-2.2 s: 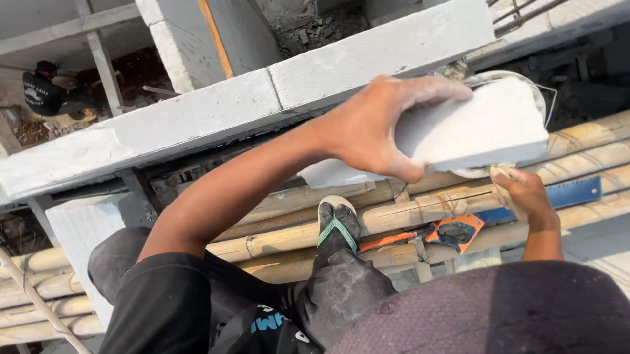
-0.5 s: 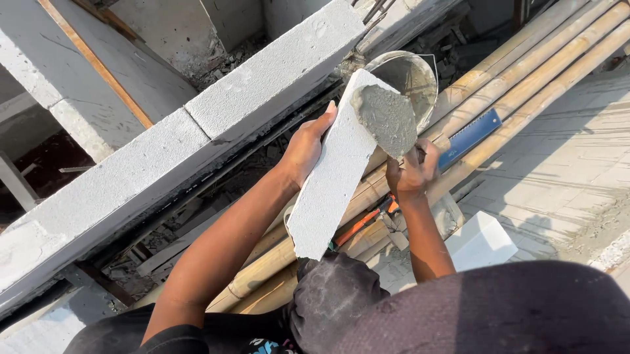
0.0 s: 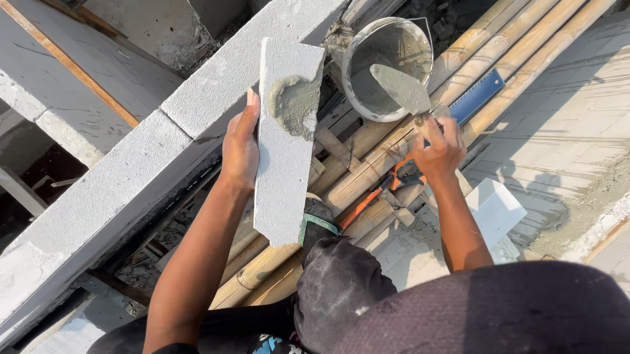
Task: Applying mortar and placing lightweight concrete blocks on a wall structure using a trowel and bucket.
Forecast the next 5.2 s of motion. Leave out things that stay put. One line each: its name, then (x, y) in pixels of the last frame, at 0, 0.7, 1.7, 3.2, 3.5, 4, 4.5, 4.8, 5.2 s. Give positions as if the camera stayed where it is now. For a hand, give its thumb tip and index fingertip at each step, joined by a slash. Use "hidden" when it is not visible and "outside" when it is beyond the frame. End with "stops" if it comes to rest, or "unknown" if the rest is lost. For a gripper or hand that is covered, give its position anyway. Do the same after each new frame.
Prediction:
cut white concrete block: (285, 143) (271, 164) (337, 118) (320, 131) (290, 107) (314, 158) (214, 48) (273, 37) (289, 19)
wooden-handled trowel: (406, 93) (384, 89) (373, 138) (368, 111) (349, 174) (360, 89) (431, 143) (438, 145) (435, 148)
left hand: (253, 99)/(285, 109) (246, 127)/(270, 136) (306, 59)/(337, 59) (289, 77)/(324, 76) (241, 48)/(287, 40) (284, 92)/(328, 100) outside (302, 26)/outside (310, 39)/outside
right hand: (420, 131)/(425, 117) (402, 107)/(405, 93) (392, 147)/(403, 144) (386, 145)/(394, 132) (389, 183)/(386, 175) (378, 122)/(385, 108) (413, 173)/(427, 163) (418, 178)/(432, 170) (414, 180)/(427, 175)

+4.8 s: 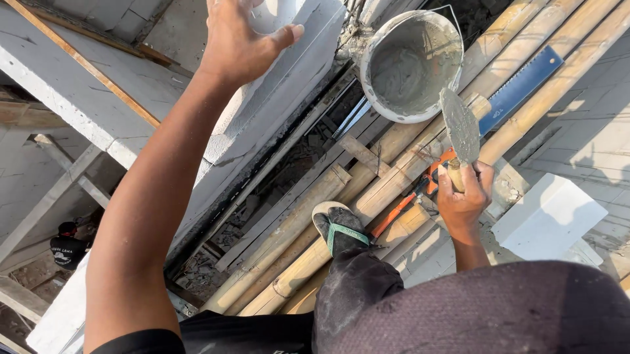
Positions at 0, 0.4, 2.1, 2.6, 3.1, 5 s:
cut white concrete block: (271, 49) (286, 29) hidden (279, 62) (274, 64) (239, 73)
wooden-handled trowel: (461, 133) (459, 136) (431, 68) (415, 76) (413, 91) (392, 104)
left hand: (296, 34)/outside (308, 45)/(285, 6) unknown
right hand: (442, 170)/(457, 160) (438, 173)/(452, 166) (416, 117)/(423, 104) (419, 97)/(425, 90) (435, 117)/(437, 107) (390, 152)/(386, 141)

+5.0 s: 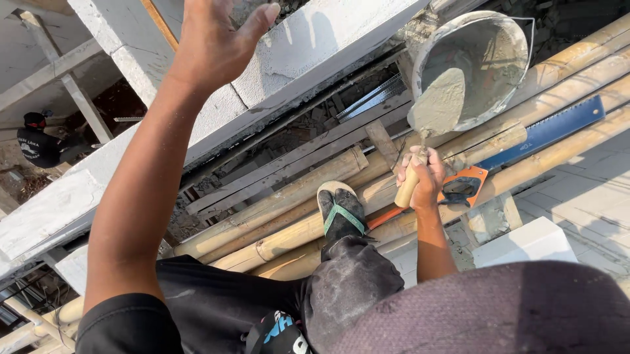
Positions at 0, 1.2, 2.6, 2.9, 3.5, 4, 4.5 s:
cut white concrete block: (320, 34) hidden (286, 45) stops
wooden-handled trowel: (435, 113) (299, 86) (432, 82) (422, 110) (349, 73) (372, 50) (350, 71)
right hand: (417, 160)/(416, 148) (249, 119)/(274, 104) (451, 125)/(454, 101) (425, 139)/(435, 125) (360, 98)/(375, 84) (392, 77)/(404, 63) (356, 94)/(363, 83)

